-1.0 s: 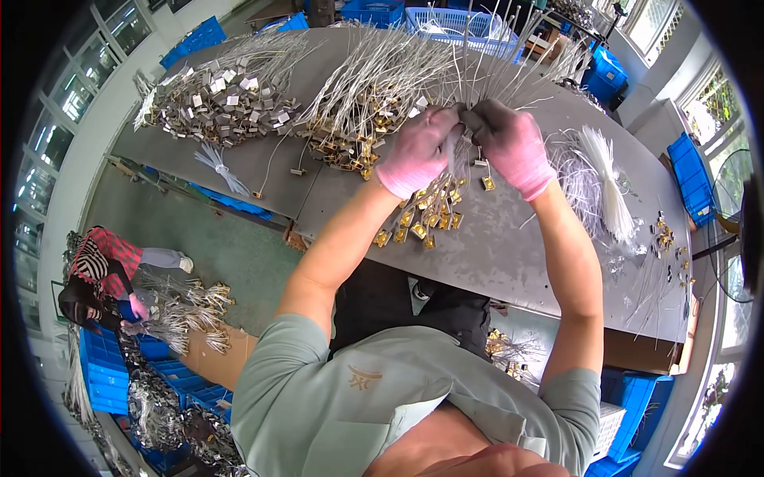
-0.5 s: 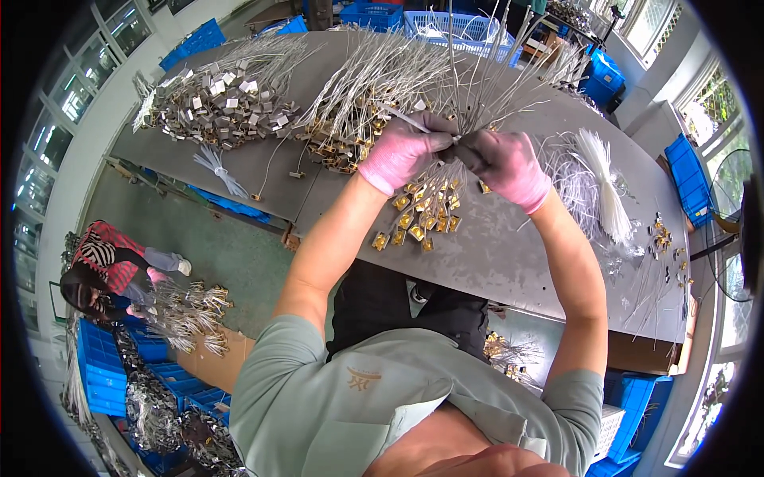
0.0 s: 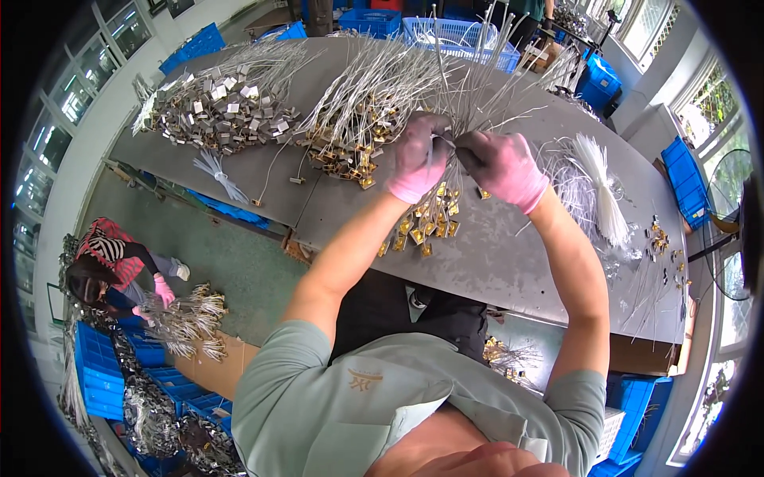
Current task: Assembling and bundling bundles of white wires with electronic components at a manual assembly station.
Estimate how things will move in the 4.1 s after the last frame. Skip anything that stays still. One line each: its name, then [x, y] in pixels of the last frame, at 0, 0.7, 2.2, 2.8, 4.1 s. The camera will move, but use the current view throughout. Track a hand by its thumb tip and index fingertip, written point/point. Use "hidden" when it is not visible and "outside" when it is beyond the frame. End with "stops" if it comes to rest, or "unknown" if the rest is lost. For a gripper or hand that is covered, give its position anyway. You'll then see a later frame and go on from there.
bundle of white wires with gold components: [451, 161] [460, 156] [474, 181] [470, 167] [472, 166]
white plastic tie: [444, 141] [436, 152] hidden [465, 155] hidden
left hand: [440, 135]/[443, 121] [459, 140]/[450, 128] [472, 172]/[478, 162] [469, 158]/[461, 150] [485, 134]/[482, 111]
right hand: [467, 151]/[464, 145] [478, 142]/[468, 132] [483, 172]/[481, 155] [496, 191]/[490, 182] [479, 179]/[485, 166]

